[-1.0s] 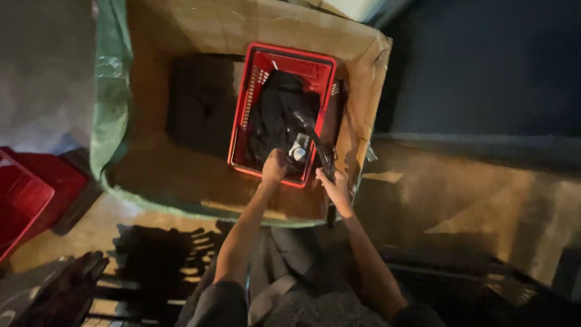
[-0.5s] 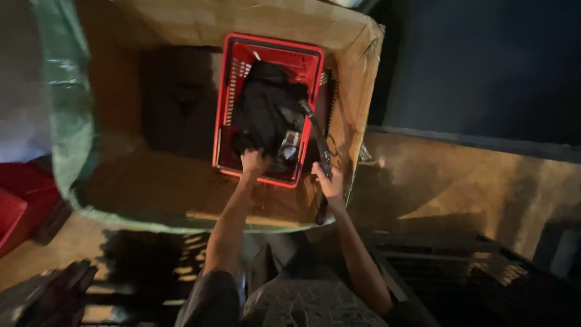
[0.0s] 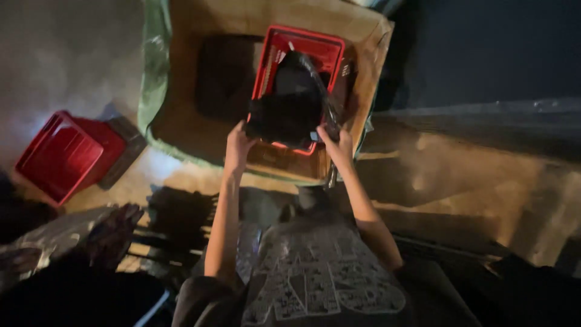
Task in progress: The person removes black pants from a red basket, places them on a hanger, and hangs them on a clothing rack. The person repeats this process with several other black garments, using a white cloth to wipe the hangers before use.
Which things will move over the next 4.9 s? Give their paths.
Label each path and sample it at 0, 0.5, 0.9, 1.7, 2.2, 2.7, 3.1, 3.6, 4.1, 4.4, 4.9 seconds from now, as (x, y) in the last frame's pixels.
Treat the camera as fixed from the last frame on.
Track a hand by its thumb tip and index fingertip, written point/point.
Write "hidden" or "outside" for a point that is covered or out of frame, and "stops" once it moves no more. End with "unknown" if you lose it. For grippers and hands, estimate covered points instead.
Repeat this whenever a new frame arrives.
black garment: (286, 114) (255, 153) (214, 200) (147, 224) (162, 292) outside outside outside outside outside outside
black plastic hanger: (326, 102) (324, 103) (279, 149) (120, 202) (61, 223) outside outside outside outside outside outside
left hand: (241, 131)/(249, 129) (175, 166)/(163, 131) (154, 245)/(153, 228) (208, 254)/(214, 240) outside outside outside outside outside outside outside
right hand: (319, 132)/(322, 135) (305, 113)/(320, 107) (254, 153)/(252, 129) unknown

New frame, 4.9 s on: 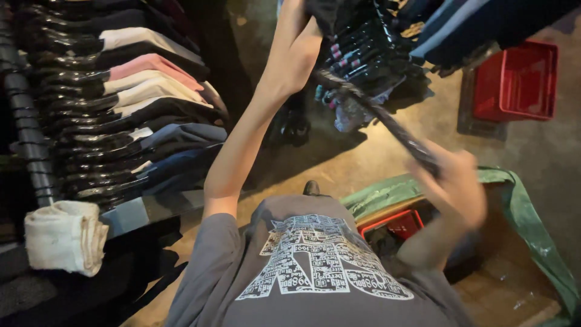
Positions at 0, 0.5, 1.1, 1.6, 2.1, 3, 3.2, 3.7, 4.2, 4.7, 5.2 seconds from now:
black garment: (304, 82) (332, 53) (363, 127) (348, 96) (313, 96) (315, 65) (320, 69) (287, 88) (263, 110) (308, 111) (331, 115)
black plastic hanger: (374, 111) (346, 117) (384, 127) (413, 134) (397, 122) hidden hidden (368, 75) (320, 98) (362, 90) (386, 75)
left hand: (326, 10)/(330, 3) (352, 21)/outside (438, 241)/(454, 226) (315, 28)/(316, 27) outside/(318, 7) outside outside (262, 59)/(227, 31) (220, 84)/(194, 62) (313, 102)/(291, 69) (237, 64)/(239, 61)
right hand: (406, 165)/(412, 157) (359, 139)/(364, 138) (340, 127)/(347, 105) (361, 125)/(359, 109) (384, 116)/(373, 109) (430, 111)/(406, 79) (407, 77)/(387, 54) (357, 106)/(354, 93) (365, 158)/(372, 135) (358, 101)/(369, 81) (386, 99)/(389, 72)

